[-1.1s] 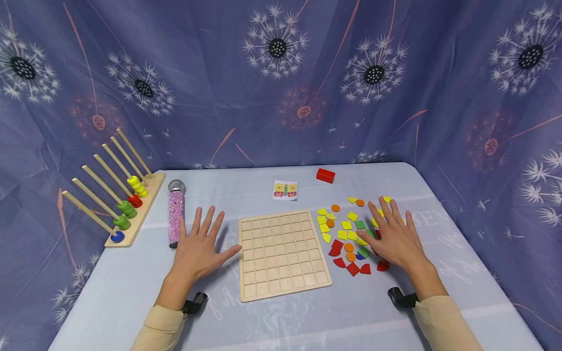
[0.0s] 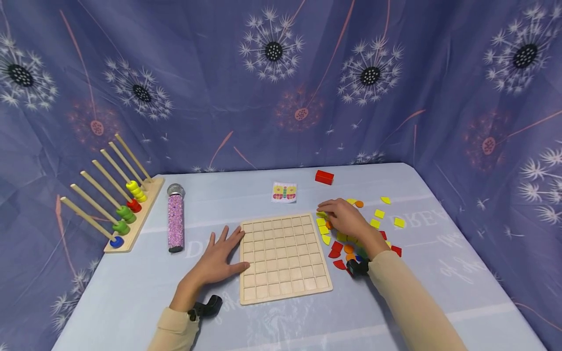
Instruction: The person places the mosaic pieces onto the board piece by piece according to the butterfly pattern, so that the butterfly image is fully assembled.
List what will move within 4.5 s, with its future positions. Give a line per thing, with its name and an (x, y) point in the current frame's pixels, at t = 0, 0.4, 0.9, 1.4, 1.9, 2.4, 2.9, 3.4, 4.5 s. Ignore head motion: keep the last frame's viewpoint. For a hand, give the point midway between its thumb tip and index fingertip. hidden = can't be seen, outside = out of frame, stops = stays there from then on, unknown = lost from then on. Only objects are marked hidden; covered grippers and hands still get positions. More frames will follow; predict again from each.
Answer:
yellow quarter-circle mosaic piece: (321, 214) (322, 213) (322, 211) (320, 211) (318, 212) (302, 218) (278, 226) (259, 233) (249, 238)
right hand: (324, 214) (323, 215) (323, 211) (320, 213) (318, 213) (303, 219) (279, 227) (258, 235) (250, 239)

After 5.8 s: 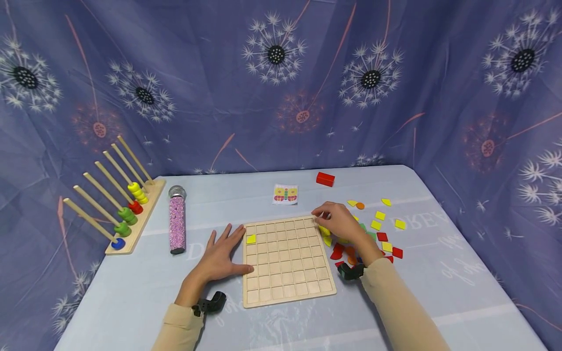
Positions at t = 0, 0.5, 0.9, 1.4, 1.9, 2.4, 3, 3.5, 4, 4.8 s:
yellow square mosaic piece: (322, 224) (322, 224) (323, 219) (325, 216) (314, 219) (292, 224) (273, 231) (263, 235) stops
right hand: (314, 219) (325, 224) (325, 221) (325, 218) (314, 220) (291, 226) (272, 234) (262, 237) (261, 239) (298, 221)

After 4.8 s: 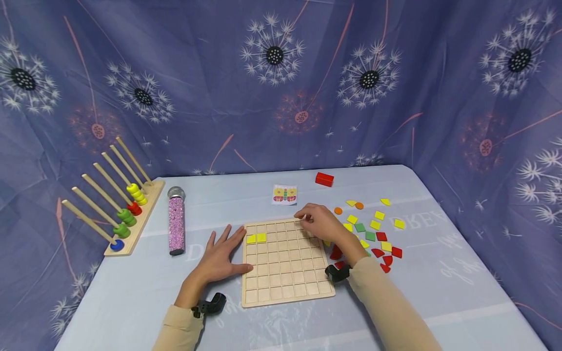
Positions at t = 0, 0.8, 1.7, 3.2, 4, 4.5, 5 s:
yellow triangle mosaic piece: hidden (332, 219) (319, 217) (270, 237) stops
right hand: (298, 221) (332, 222) (317, 221) (269, 239) (302, 221) (324, 221) (330, 230)

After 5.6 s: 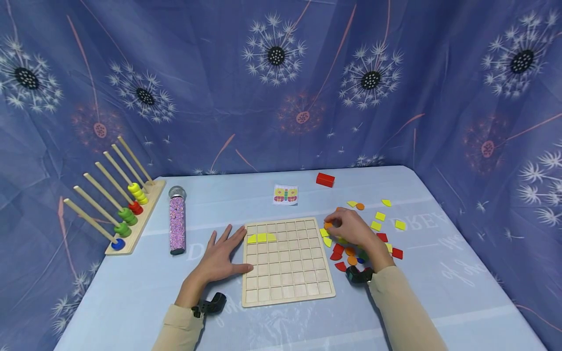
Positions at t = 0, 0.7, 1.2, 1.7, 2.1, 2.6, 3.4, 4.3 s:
orange round mosaic piece: (328, 225) (300, 227) (285, 233) stops
right hand: (326, 228) (298, 230) (283, 236) (279, 238) (278, 238) (293, 232) (326, 233) (326, 246)

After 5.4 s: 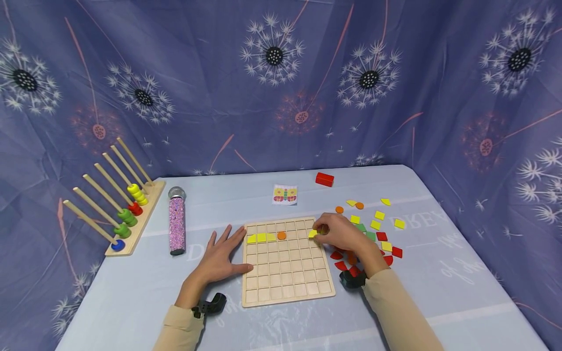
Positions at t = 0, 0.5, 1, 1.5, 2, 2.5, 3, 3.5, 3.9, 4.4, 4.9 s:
yellow triangle mosaic piece: (313, 234) (296, 232) (292, 234) stops
yellow square mosaic piece: hidden hidden hidden hidden hidden (325, 229) (322, 226) (307, 227) (302, 232) stops
right hand: (314, 237) (299, 235) (292, 238) (293, 237) (311, 227) (325, 232) (322, 227) (307, 228) (301, 234) (301, 235) (317, 219)

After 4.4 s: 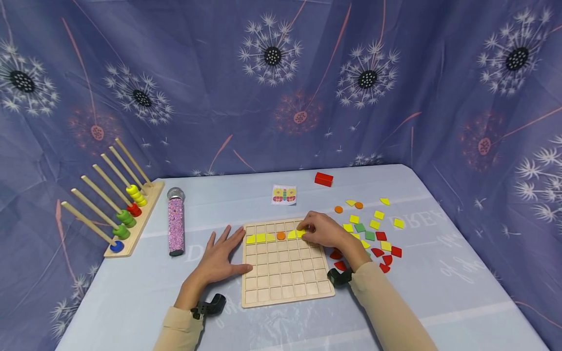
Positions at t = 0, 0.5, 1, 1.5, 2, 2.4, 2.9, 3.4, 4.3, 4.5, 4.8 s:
yellow quarter-circle mosaic piece: (350, 203) (350, 203) (351, 203) (352, 203) (352, 206) (352, 208) (337, 215) (316, 230) (310, 233) stops
right hand: (300, 235) (316, 219) (339, 201) (349, 204) (351, 207) (350, 209) (334, 217) (314, 233) (308, 236) stops

